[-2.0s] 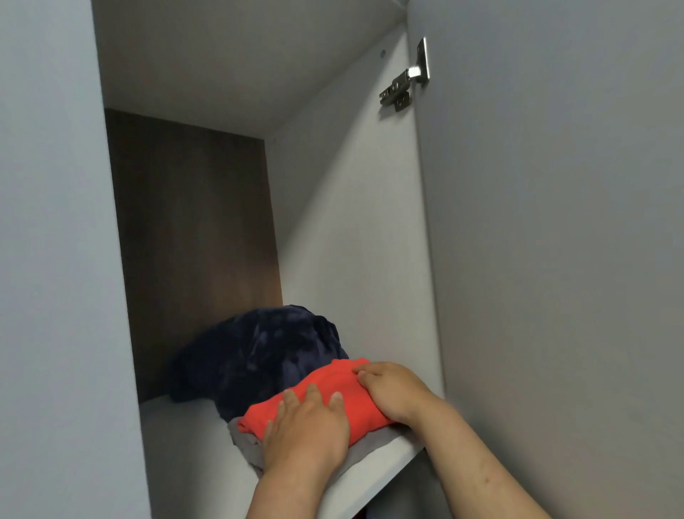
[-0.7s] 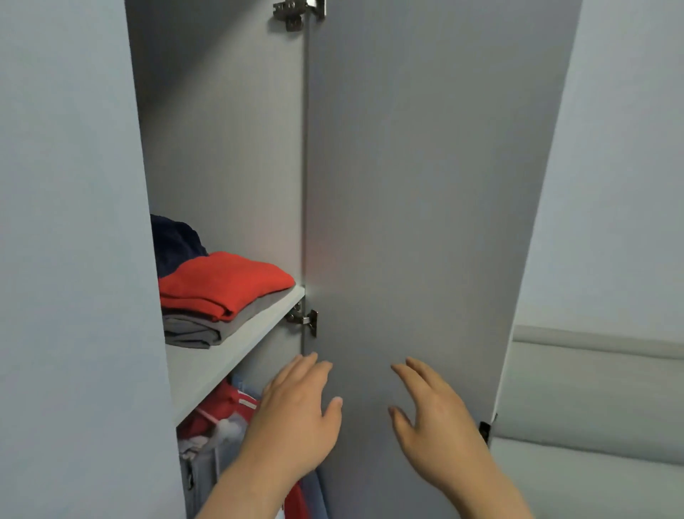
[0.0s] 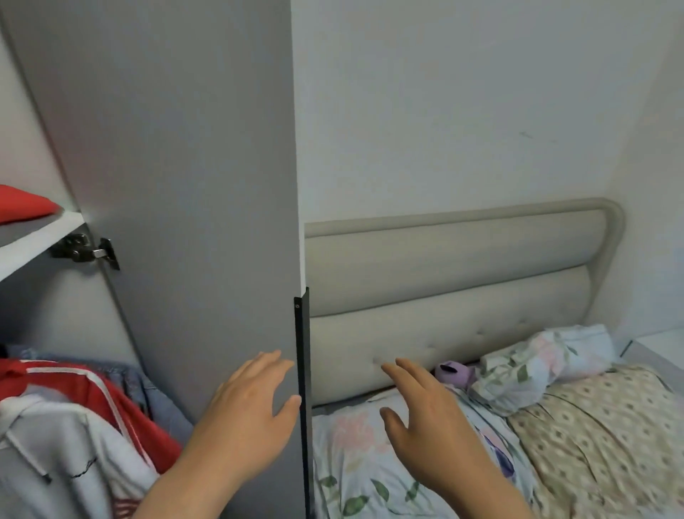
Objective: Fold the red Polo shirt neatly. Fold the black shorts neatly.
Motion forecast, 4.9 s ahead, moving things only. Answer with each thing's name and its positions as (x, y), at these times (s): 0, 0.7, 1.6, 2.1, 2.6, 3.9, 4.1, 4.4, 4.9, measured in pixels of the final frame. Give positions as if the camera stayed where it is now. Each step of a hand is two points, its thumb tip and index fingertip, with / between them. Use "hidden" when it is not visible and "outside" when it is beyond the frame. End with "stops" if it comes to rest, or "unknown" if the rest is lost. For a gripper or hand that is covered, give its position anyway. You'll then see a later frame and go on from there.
left hand: (298, 385)/(293, 345) (403, 374)/(404, 352) (569, 471)/(586, 448) outside outside outside outside outside outside
right hand: (380, 403)/(379, 357) (475, 413)/(477, 383) outside outside unknown

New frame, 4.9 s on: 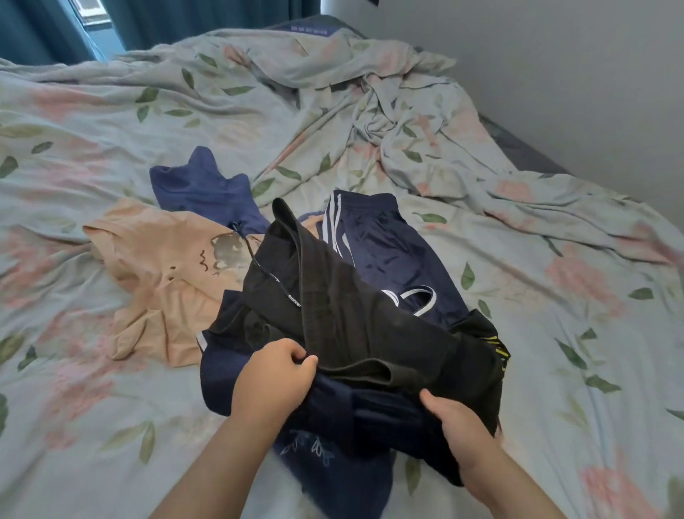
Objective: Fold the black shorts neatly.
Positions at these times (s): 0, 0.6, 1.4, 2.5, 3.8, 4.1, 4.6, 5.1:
black shorts with yellow print: (369, 326) (383, 355) (530, 404) hidden hidden hidden hidden hidden
navy garment with white trim: (321, 409) (372, 453) stops
left hand: (311, 350)/(305, 360) (300, 366)/(313, 351) (450, 365)/(480, 311) unknown
right hand: (417, 394)/(406, 410) (342, 436)/(334, 418) unknown

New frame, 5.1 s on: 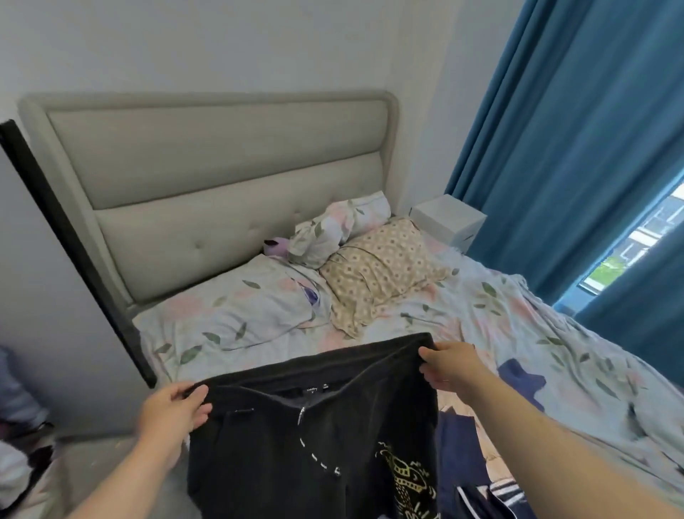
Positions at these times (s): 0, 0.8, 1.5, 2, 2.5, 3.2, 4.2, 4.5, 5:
black shorts with yellow print: (315, 439) (273, 398) (267, 395) (271, 396) (285, 410) (305, 436) (316, 410) (316, 431) (265, 447)
left hand: (202, 390)/(196, 384) (203, 372)/(201, 371) (241, 384)/(221, 367) (238, 381)/(218, 365) (282, 403)/(267, 393) (333, 431)/(319, 415) (314, 361)/(308, 343) (299, 356)/(295, 351) (215, 411)/(197, 399)
right hand: (422, 354)/(426, 361) (319, 333)/(316, 331) (285, 357)/(296, 338) (282, 355)/(293, 336) (332, 388)/(328, 376) (363, 383)/(362, 387) (370, 419)/(354, 391) (353, 436)/(333, 406) (249, 498)/(238, 474)

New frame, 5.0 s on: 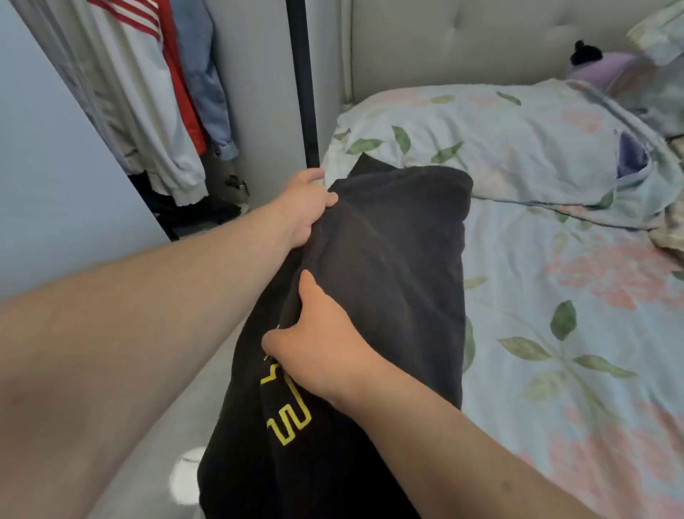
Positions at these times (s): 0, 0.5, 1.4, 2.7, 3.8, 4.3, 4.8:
black shorts with yellow print: (369, 316) (342, 334) (315, 339) (322, 347) (323, 340) (318, 354) outside
left hand: (335, 200)/(325, 172) (240, 340)/(249, 334) (209, 412)/(211, 406) (183, 411)/(179, 406) (212, 410)/(226, 418) (157, 401)/(131, 444) outside
right hand: (268, 336)/(285, 285) (271, 410)/(265, 381) (268, 400)/(264, 446) (382, 439)/(375, 469) (331, 502)/(338, 483) (403, 513)/(404, 489) outside

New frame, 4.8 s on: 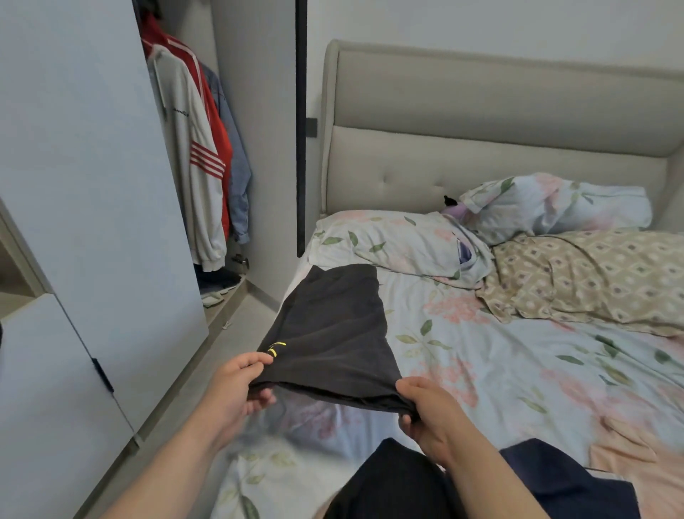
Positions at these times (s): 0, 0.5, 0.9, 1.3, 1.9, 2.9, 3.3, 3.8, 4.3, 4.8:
black shorts with yellow print: (333, 340) (370, 383) (366, 385) (349, 368) (338, 357) (334, 354) (340, 348) (339, 406) (334, 421) (333, 434)
left hand: (258, 369)/(271, 362) (268, 404)/(276, 397) (288, 371)/(299, 366) (301, 311)/(306, 308) (301, 302)/(295, 299) (316, 368)/(311, 344) (286, 392)/(302, 377) (272, 423)/(272, 428) (276, 377)/(268, 374) (324, 421)/(311, 387)
right hand: (397, 391)/(396, 391) (463, 400)/(463, 415) (456, 373)/(438, 368) (407, 320)/(399, 325) (381, 297)/(386, 295) (349, 365)/(350, 348) (392, 390)/(376, 389) (417, 406)/(411, 411) (384, 390)/(397, 367) (347, 415)/(347, 390)

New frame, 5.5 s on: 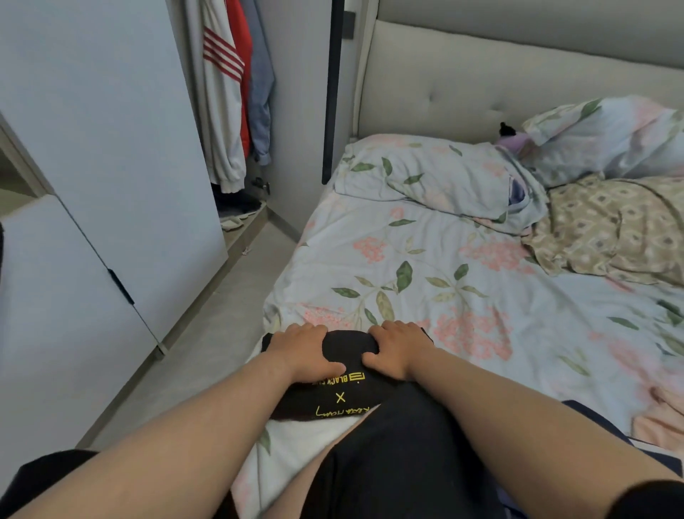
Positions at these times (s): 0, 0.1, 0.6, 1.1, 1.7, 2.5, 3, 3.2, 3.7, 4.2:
black shorts with yellow print: (342, 375) (341, 380) (326, 388) (283, 330) (282, 349) (253, 227) outside outside outside outside
left hand: (346, 367)/(326, 339) (343, 382)/(321, 347) (332, 374)/(327, 354) (249, 291)/(257, 293) (270, 315)/(267, 312) (244, 205)/(250, 217) outside outside outside outside
right hand: (362, 355)/(376, 343) (360, 366)/(375, 354) (334, 383)/(341, 365) (290, 295)/(291, 279) (287, 303)/(283, 306) (259, 216)/(268, 226) outside outside outside outside

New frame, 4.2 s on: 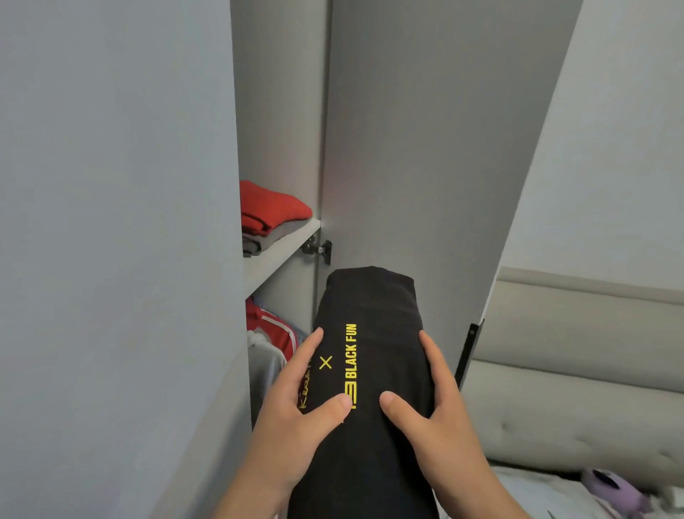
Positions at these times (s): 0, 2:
black shorts with yellow print: (366, 385) (262, 165)
left hand: (352, 399)/(321, 329) (258, 172)/(229, 171)
right hand: (376, 398)/(419, 331) (287, 149)/(306, 137)

